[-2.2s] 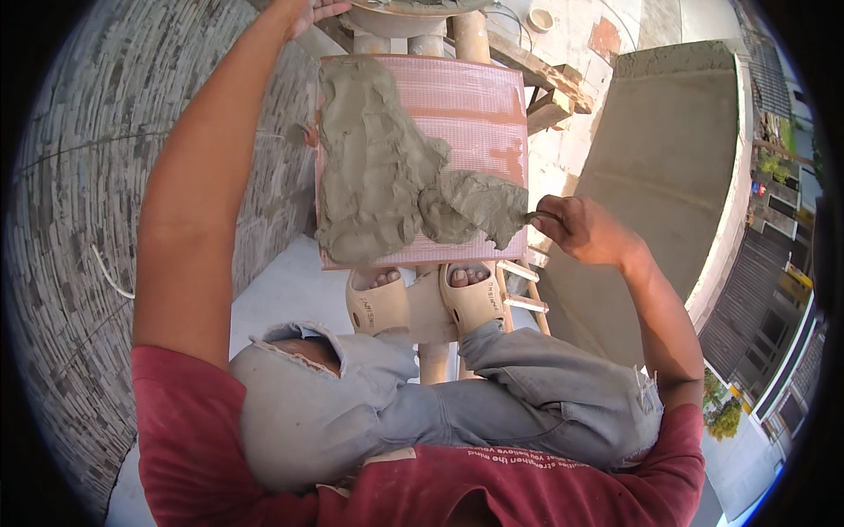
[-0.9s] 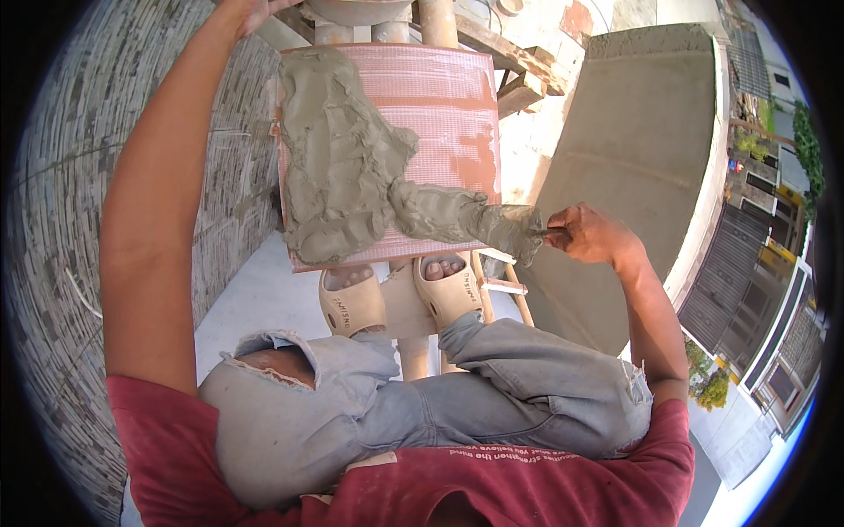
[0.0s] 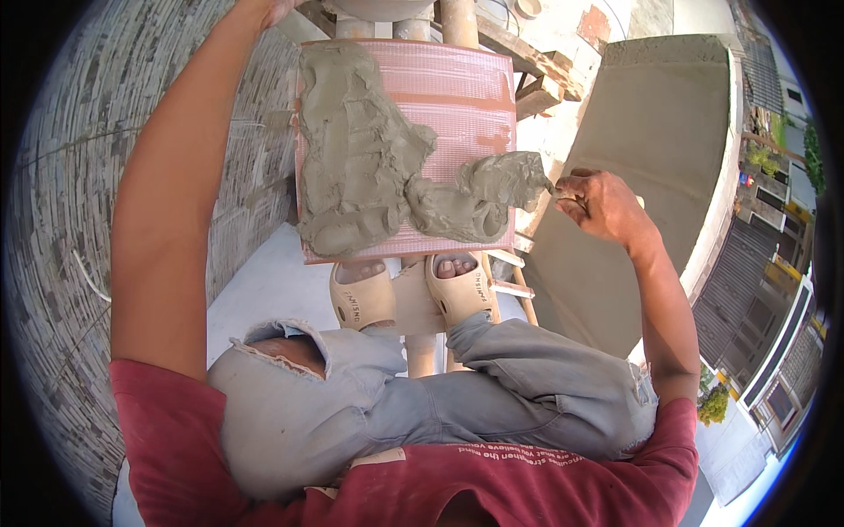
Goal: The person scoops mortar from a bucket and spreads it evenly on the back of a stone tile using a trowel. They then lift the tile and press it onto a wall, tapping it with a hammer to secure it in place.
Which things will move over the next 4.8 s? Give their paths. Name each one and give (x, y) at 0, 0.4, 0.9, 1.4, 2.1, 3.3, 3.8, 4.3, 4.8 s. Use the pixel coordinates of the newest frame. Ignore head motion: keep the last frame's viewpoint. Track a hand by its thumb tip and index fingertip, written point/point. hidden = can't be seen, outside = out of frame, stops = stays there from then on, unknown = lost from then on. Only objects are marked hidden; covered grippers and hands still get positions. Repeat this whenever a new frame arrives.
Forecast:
trowel with wooden handle: (517, 180) (487, 193) (484, 156) (466, 150) (475, 196) (525, 172) (524, 232) (544, 193) (512, 113)
right hand: (561, 202)/(562, 195) (533, 216)/(536, 208) (535, 186)/(527, 174) (511, 193)/(508, 182) (507, 191)/(517, 208) (552, 206)/(557, 203) (559, 248)/(555, 254) (581, 219)/(579, 209) (550, 149)/(551, 139)

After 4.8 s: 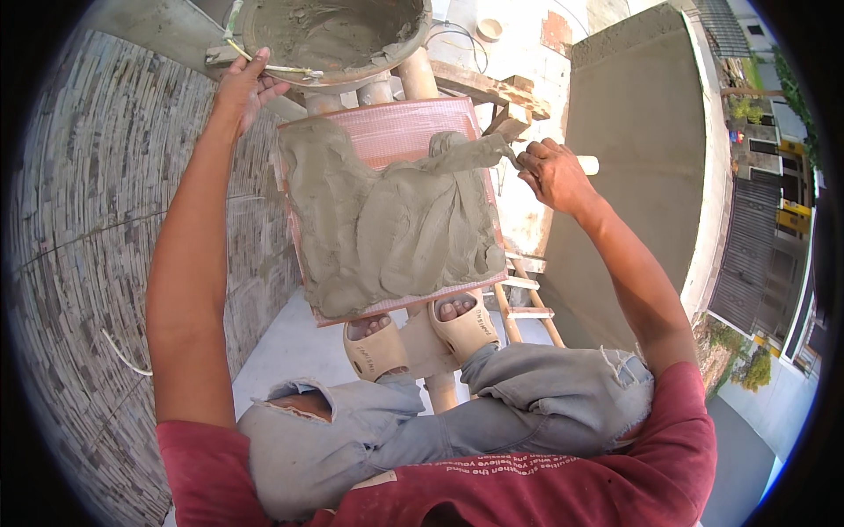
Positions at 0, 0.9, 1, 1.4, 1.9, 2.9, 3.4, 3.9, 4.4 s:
trowel with wooden handle: (480, 153) (495, 125) (492, 120) (492, 154) (464, 156) (402, 64) (479, 92) (420, 69) (462, 81)
mortar bucket with yellow handle: (334, 32) (334, 32) (334, 32) (334, 32) (334, 32) (337, 12) (337, 8) (334, 13) (373, 2)
left hand: (268, 49)/(268, 53) (268, 51)/(271, 51) (269, 51)/(271, 51) (268, 52)/(270, 53) (270, 60)/(272, 59) (277, 63)/(280, 61) (276, 52)/(278, 53) (274, 60)/(275, 60) (324, 46)/(317, 37)
right hand: (523, 178)/(522, 168) (530, 141)/(534, 135) (520, 140)/(526, 137) (516, 174)/(517, 183) (491, 171)/(498, 187) (432, 108)/(439, 92) (496, 132)/(503, 117) (464, 97)/(466, 107) (505, 118)/(514, 108)

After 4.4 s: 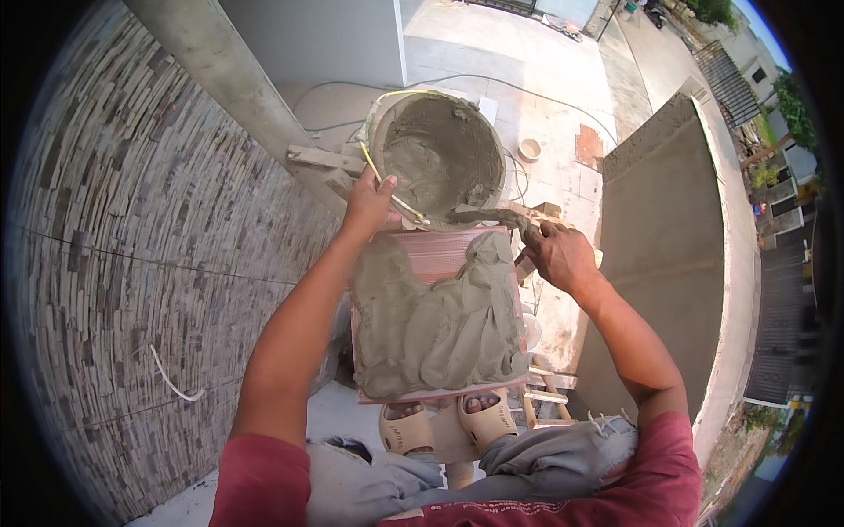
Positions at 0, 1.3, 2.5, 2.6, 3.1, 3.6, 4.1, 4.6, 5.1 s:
trowel with wooden handle: (496, 215) (451, 230) (435, 168) (428, 163) (432, 204) (444, 205) (457, 217) (475, 225) (461, 271)
mortar bucket with yellow handle: (435, 158) (458, 185) (436, 181) (441, 185) (446, 182) (459, 190) (468, 199) (433, 160) (405, 152)
left hand: (394, 177)/(388, 167) (412, 201)/(407, 188) (390, 210)/(386, 199) (396, 212)/(392, 197) (399, 204)/(396, 192) (415, 211)/(411, 195) (427, 222)/(424, 203) (384, 175)/(377, 165) (358, 168)/(355, 172)
right hand: (528, 245)/(536, 236) (484, 236)/(489, 250) (462, 211)/(461, 190) (449, 202)/(449, 185) (466, 225)/(464, 221) (476, 227)/(479, 230) (465, 235)/(475, 235) (512, 291)/(503, 272) (498, 320)/(503, 305)

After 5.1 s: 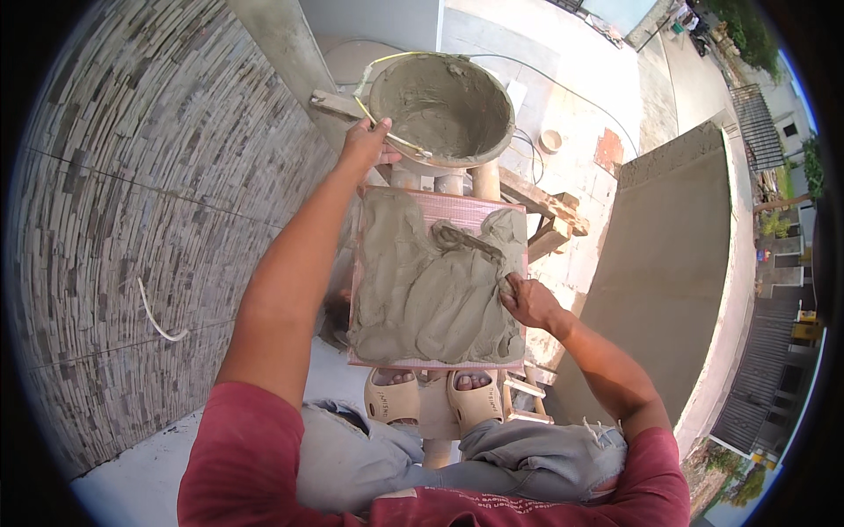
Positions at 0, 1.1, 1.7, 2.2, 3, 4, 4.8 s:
trowel with wooden handle: (475, 242) (532, 200) (494, 217) (480, 221) (477, 248) (468, 244) (466, 232)
mortar bucket with yellow handle: (439, 112) (442, 115) (472, 138) (429, 106) stops
left hand: (388, 119)/(383, 124) (388, 130)/(386, 129) (420, 148)/(411, 132) (384, 111)/(375, 118) (226, 450)/(267, 401) (231, 459)/(284, 417) (232, 467)/(282, 421)
right hand: (504, 299)/(511, 285) (552, 248)/(560, 227) (539, 220)/(541, 227) (506, 270)/(511, 255) (502, 258)/(508, 272) (490, 252)/(494, 272) (485, 233)/(496, 235)

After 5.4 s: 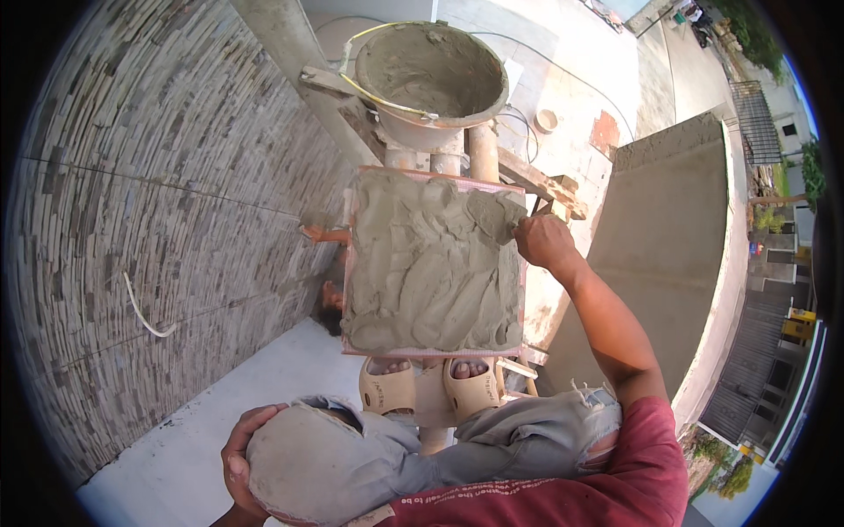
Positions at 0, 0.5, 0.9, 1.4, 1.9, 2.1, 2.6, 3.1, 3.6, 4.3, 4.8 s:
trowel with wooden handle: (494, 216) (507, 224) (470, 227) (543, 199) (528, 200) (520, 233) (515, 278) (525, 309) (521, 286) (447, 268) (476, 82)
left hand: (223, 464)/(275, 414) (219, 459)/(271, 413) (219, 454)/(268, 410) (219, 469)/(262, 410) (216, 453)/(268, 403) (210, 458)/(259, 407) (211, 446)/(257, 403) (223, 474)/(263, 413) (223, 465)/(273, 415) (224, 473)/(273, 420) (225, 478)/(274, 421)
right hand: (517, 232)/(528, 237) (529, 238)/(537, 249) (497, 238)/(507, 252) (564, 235)/(568, 225) (559, 233)/(559, 225) (555, 253)/(550, 246) (537, 307)/(544, 303) (545, 331)/(549, 344) (547, 315)/(556, 313) (487, 287)/(492, 287) (503, 133)/(512, 114)

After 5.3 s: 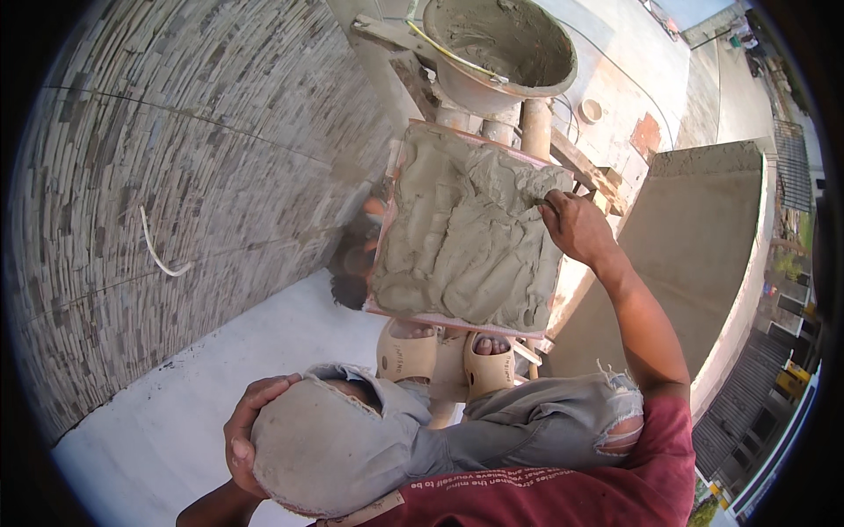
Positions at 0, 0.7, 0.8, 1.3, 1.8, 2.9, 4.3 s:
trowel with wooden handle: (509, 184) (486, 183) (470, 173) (501, 187) (498, 158) (494, 84) (529, 206)
right hand: (546, 208)/(555, 204) (513, 196)/(515, 216) (494, 189)/(498, 207) (521, 207)/(525, 229) (527, 195)/(529, 181) (531, 144)/(534, 121) (546, 256)/(554, 248)

